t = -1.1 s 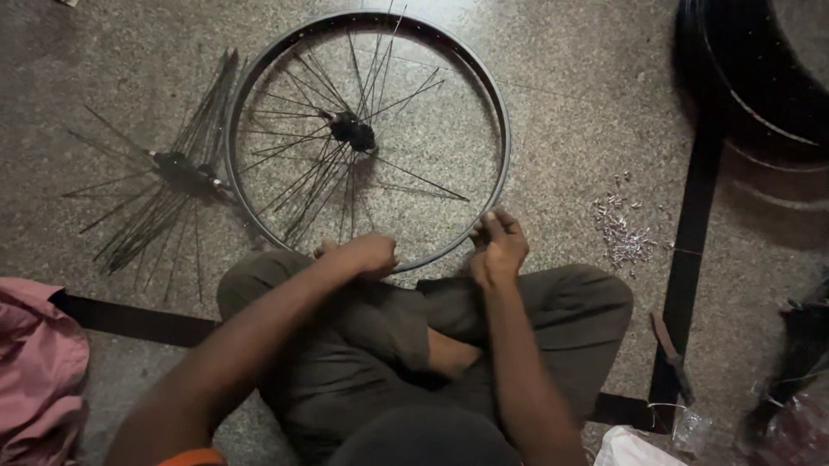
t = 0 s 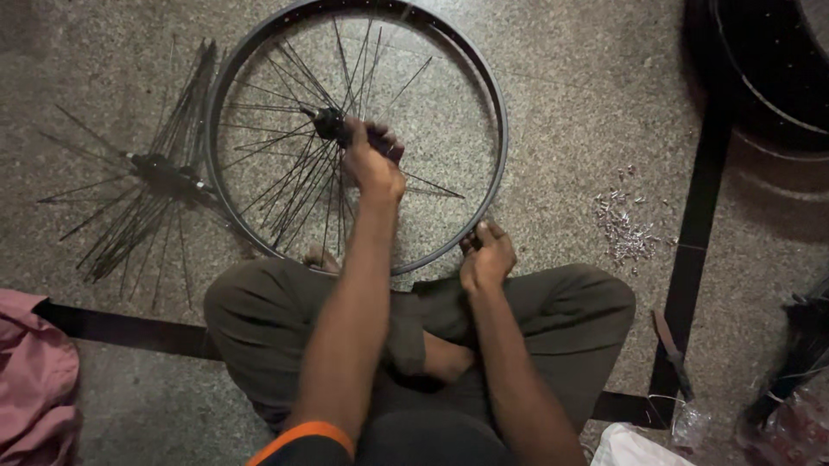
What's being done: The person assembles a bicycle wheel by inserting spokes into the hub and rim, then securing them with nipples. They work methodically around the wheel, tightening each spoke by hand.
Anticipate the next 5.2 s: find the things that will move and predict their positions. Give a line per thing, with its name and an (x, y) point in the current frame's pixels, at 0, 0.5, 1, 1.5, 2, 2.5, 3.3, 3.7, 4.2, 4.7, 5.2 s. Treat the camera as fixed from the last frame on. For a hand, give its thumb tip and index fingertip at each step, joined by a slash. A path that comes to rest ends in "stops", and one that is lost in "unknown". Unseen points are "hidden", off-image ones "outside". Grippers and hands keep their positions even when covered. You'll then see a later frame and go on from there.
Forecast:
partly laced bicycle wheel: (355, 135) (358, 136) (360, 131) (369, 127) (359, 126) (359, 128) (358, 127) (359, 128) (365, 127) stops
left hand: (350, 119)/(366, 123) (358, 157)/(375, 158) (427, 216)/(426, 219) (441, 223)/(437, 225) (444, 212)/(435, 208) (444, 212)/(435, 211) (444, 212)/(436, 212) (445, 215)/(437, 218) (438, 213)/(426, 205) (452, 221)/(439, 230) (448, 220)/(441, 229)
right hand: (482, 225)/(485, 221) (478, 222)/(480, 217) (489, 197)/(492, 190) (461, 246)/(464, 240) (444, 248)/(450, 245) (456, 239)/(462, 237) (447, 244)/(452, 242) (451, 241)/(464, 235) stops

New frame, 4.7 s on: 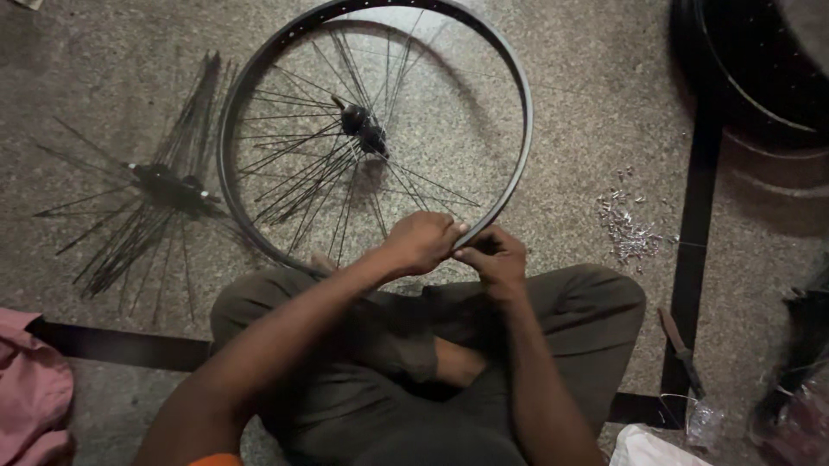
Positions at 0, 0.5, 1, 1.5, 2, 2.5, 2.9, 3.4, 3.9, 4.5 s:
partly laced bicycle wheel: (374, 135) (373, 134) (384, 136) (384, 136) (419, 173) (393, 157) (375, 136) (382, 134) (426, 179) (448, 191)
left hand: (460, 230)/(447, 239) (457, 230)/(449, 239) (464, 229)/(452, 239) (464, 229)/(452, 236) (477, 284)/(469, 283) (420, 263)/(407, 258) (439, 234)/(437, 247) (442, 226)/(440, 235) (475, 280)/(467, 282) (472, 307)/(461, 305)
right hand: (459, 253)/(466, 245) (461, 249)/(469, 242) (467, 250)/(476, 244) (466, 248)/(473, 242) (504, 292)/(504, 287) (513, 246)/(510, 249) (494, 236)/(495, 223) (548, 234)/(544, 222) (479, 165)/(471, 168) (414, 50)/(410, 39)

